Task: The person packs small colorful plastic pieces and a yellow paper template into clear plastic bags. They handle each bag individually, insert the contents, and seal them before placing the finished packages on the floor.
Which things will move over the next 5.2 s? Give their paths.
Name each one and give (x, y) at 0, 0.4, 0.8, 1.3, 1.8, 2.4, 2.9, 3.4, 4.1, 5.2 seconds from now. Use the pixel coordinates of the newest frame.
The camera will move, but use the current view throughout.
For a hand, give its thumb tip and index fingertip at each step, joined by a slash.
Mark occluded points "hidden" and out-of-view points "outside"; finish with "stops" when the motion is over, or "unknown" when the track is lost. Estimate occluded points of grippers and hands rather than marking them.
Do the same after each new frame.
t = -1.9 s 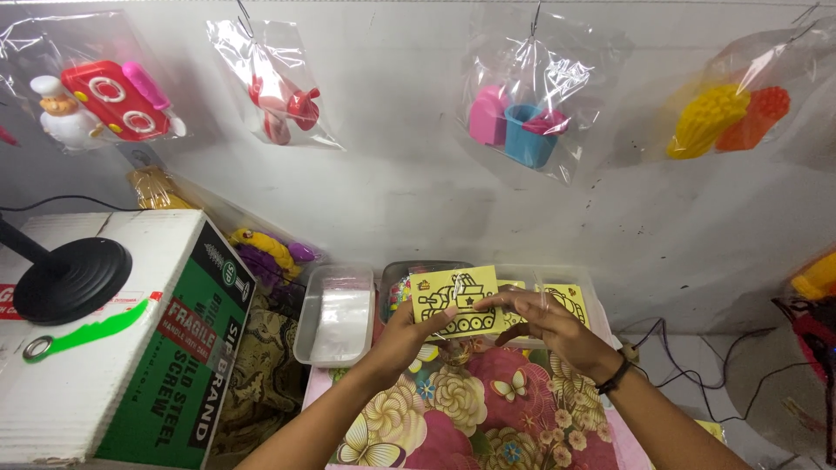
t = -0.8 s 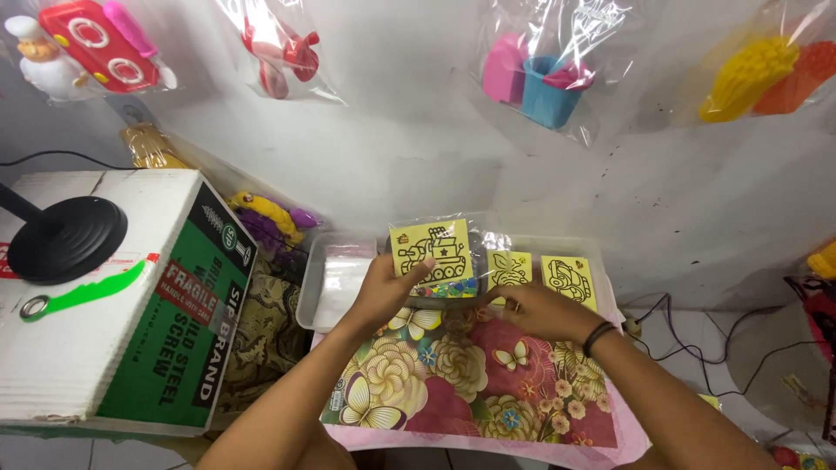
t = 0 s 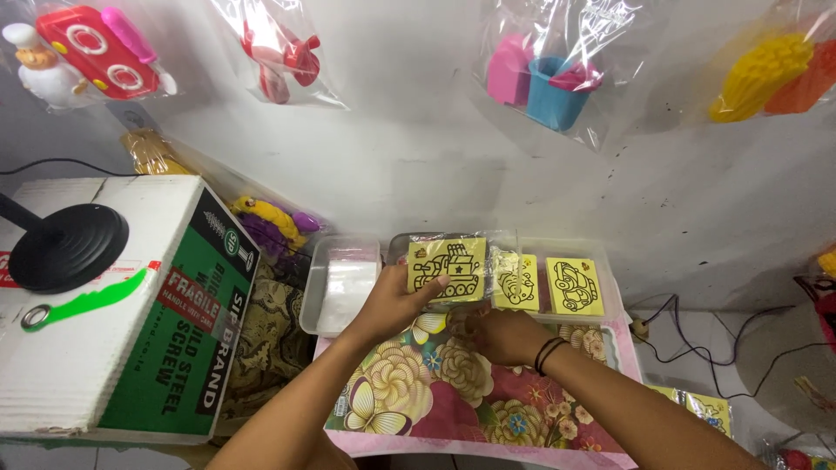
yellow paper template with tank drawing: (447, 269) (449, 270) (444, 258) (446, 260) (441, 257) (429, 244) (434, 252) (443, 258) (450, 247) (470, 275)
clear plastic bag: (460, 268) (462, 268) (458, 255) (461, 256) (455, 253) (443, 238) (447, 247) (455, 253) (467, 245) (488, 276)
strip of small colorful plastic pieces: hidden hidden hidden hidden hidden hidden hidden hidden (545, 230) (535, 260)
left hand: (448, 283)/(438, 300) (449, 283)/(439, 299) (445, 273)/(440, 292) (445, 272)/(440, 291) (440, 272)/(433, 290) (431, 259)/(421, 286) (434, 262)/(413, 297) (447, 273)/(416, 300) (450, 261)/(443, 280) (467, 292)/(468, 295)
right hand: (474, 340)/(484, 342) (477, 333)/(476, 333) (511, 325)/(509, 324) (498, 346)/(487, 340) (482, 318)/(494, 320) (475, 301)/(472, 289) (455, 279)/(455, 274) (472, 278)/(469, 273) (554, 231)/(550, 242) (549, 259)/(545, 272)

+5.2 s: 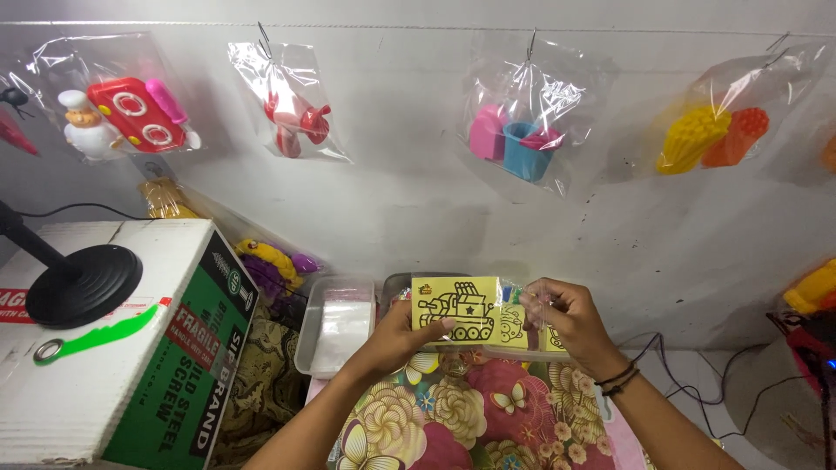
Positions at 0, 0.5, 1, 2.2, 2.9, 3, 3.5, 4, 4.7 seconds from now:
yellow paper template with tank drawing: (455, 309) (464, 321) (479, 332) (480, 344) (486, 346) stops
clear plastic bag: (472, 311) (480, 321) (492, 332) (495, 342) (499, 344) stops
strip of small colorful plastic pieces: (515, 295) (498, 309) (486, 323) (481, 325) (479, 323) (479, 324) (471, 326) stops
left hand: (452, 325)/(453, 329) (454, 334)/(458, 343) (471, 350)/(471, 358) (464, 337)/(464, 330) (460, 340)/(461, 339) (462, 341)/(463, 338) (464, 340)/(466, 333) stops
right hand: (527, 294)/(524, 306) (508, 313)/(521, 324) (495, 327)/(501, 333) (506, 327)/(510, 333) (502, 326)/(502, 326) (498, 324)/(497, 326) (496, 326)/(499, 328) (493, 327)/(497, 330) (493, 331)/(512, 334)

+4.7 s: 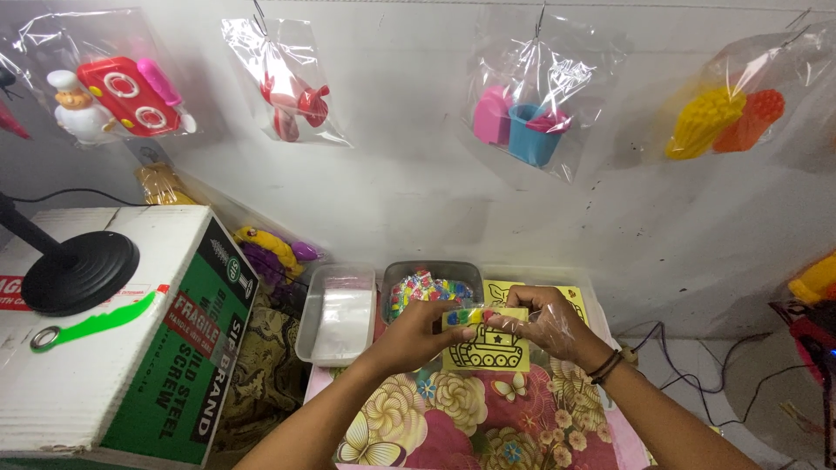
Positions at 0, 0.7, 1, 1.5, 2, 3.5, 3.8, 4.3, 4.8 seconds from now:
yellow paper template with tank drawing: (486, 339) (483, 338) (485, 337) (460, 294) (473, 296) (468, 319) (467, 318) (455, 314) (457, 313)
clear plastic bag: (500, 338) (499, 337) (499, 336) (474, 289) (484, 289) (465, 309) (464, 308) (454, 304) (454, 303)
strip of small colorful plastic pieces: (470, 317) (469, 316) (468, 315) (438, 278) (448, 284) (450, 339) (449, 338) (440, 334) (441, 334)
left hand: (470, 332)/(470, 321) (470, 331)/(464, 311) (468, 329)/(466, 313) (449, 293)/(449, 290) (459, 298)/(457, 299) (474, 339)/(471, 319) (472, 338)/(470, 324) (470, 327)/(457, 319) (471, 324)/(463, 314)
right hand: (495, 320)/(514, 323) (496, 315)/(495, 317) (495, 312)/(505, 321) (537, 269)/(520, 283) (487, 324)/(489, 326) (503, 323)/(492, 321) (493, 329)/(489, 317) (485, 334)/(470, 297) (486, 324)/(479, 293)

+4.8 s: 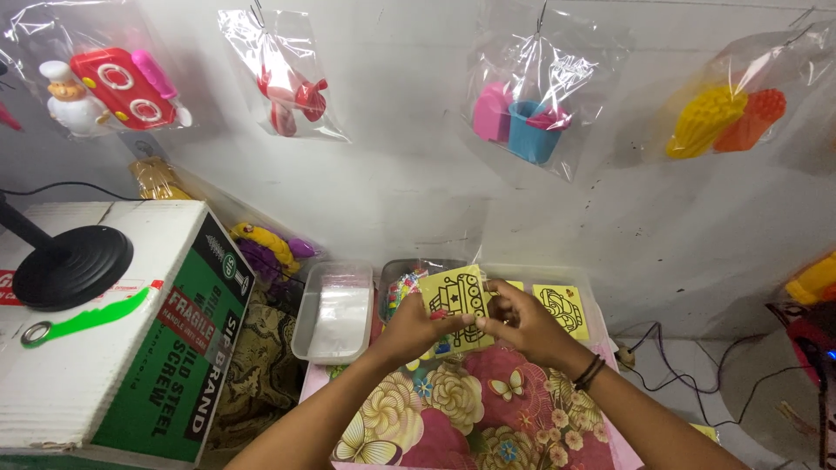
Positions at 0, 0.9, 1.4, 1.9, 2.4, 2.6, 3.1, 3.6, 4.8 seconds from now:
yellow paper template with tank drawing: (457, 311) (471, 314) (474, 322) (475, 327) (471, 329) (472, 327) (475, 333) (476, 341) (476, 325)
clear plastic bag: (455, 300) (471, 303) (475, 311) (475, 316) (471, 319) (472, 318) (475, 325) (476, 333) (476, 320)
strip of small colorful plastic pieces: (440, 332) (449, 330) (452, 337) (454, 345) (450, 345) (451, 344) (454, 349) (454, 356) (457, 338)
left hand: (471, 321)/(463, 312) (451, 295)/(454, 292) (443, 286)/(442, 282) (444, 290)/(444, 286) (445, 289)/(443, 288) (444, 289)/(442, 288) (452, 291)/(448, 293) (452, 295)/(449, 296) (444, 297)/(452, 286)
right hand: (486, 322)/(479, 291) (502, 300)/(499, 299) (506, 296)/(502, 300) (512, 288)/(503, 287) (509, 293)/(501, 291) (512, 292)/(504, 289) (502, 304)/(496, 293) (505, 305)/(500, 301) (503, 301)/(495, 289)

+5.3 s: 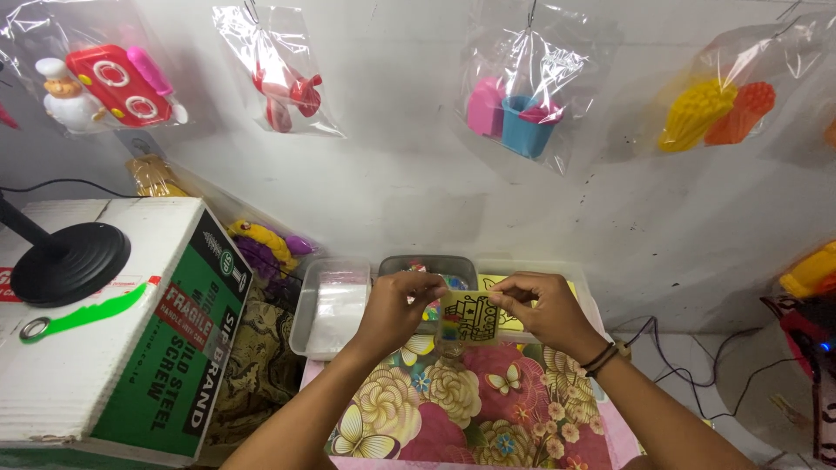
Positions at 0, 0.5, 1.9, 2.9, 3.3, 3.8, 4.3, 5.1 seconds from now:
yellow paper template with tank drawing: (468, 317) (467, 318) (466, 334) (466, 335) (477, 320) (481, 358) (484, 368) (476, 359)
clear plastic bag: (468, 313) (467, 314) (466, 330) (466, 331) (477, 317) (481, 355) (484, 365) (476, 356)
strip of small colorful plastic pieces: (449, 328) (446, 333) (444, 348) (446, 347) (458, 328) hidden hidden hidden
left hand: (439, 290)/(446, 285) (439, 290)/(444, 290) (437, 288)/(435, 298) (432, 284)/(431, 298) (442, 307)/(441, 308) (464, 351)/(469, 333) (471, 358)/(477, 343) (465, 343)/(462, 340)
right hand: (496, 298)/(490, 292) (492, 296)/(494, 296) (496, 302)/(502, 316) (493, 300)/(501, 317) (503, 293)/(509, 312) (487, 322)/(494, 334) (478, 325)/(490, 338) (479, 327)/(466, 328)

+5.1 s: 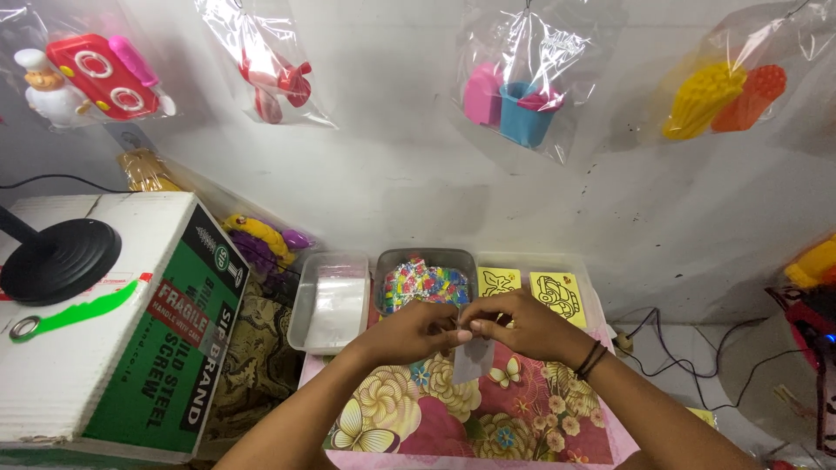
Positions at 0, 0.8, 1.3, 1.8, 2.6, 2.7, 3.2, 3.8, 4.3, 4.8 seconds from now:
yellow paper template with tank drawing: (474, 352) (469, 322) (465, 311) (470, 314) (463, 314) (463, 313) (463, 316) (463, 320) stops
clear plastic bag: (474, 350) (469, 320) (465, 310) (470, 313) (463, 313) (463, 311) (463, 315) (463, 319) stops
left hand: (463, 337)/(461, 334) (440, 312)/(451, 314) (440, 300)/(443, 309) (438, 288)/(439, 284) (431, 291)/(432, 285) (430, 293)/(432, 285) (433, 294)/(431, 292) stops
right hand: (478, 321)/(464, 322) (492, 297)/(481, 279) (499, 289)/(495, 285) (501, 289)/(497, 289) stops

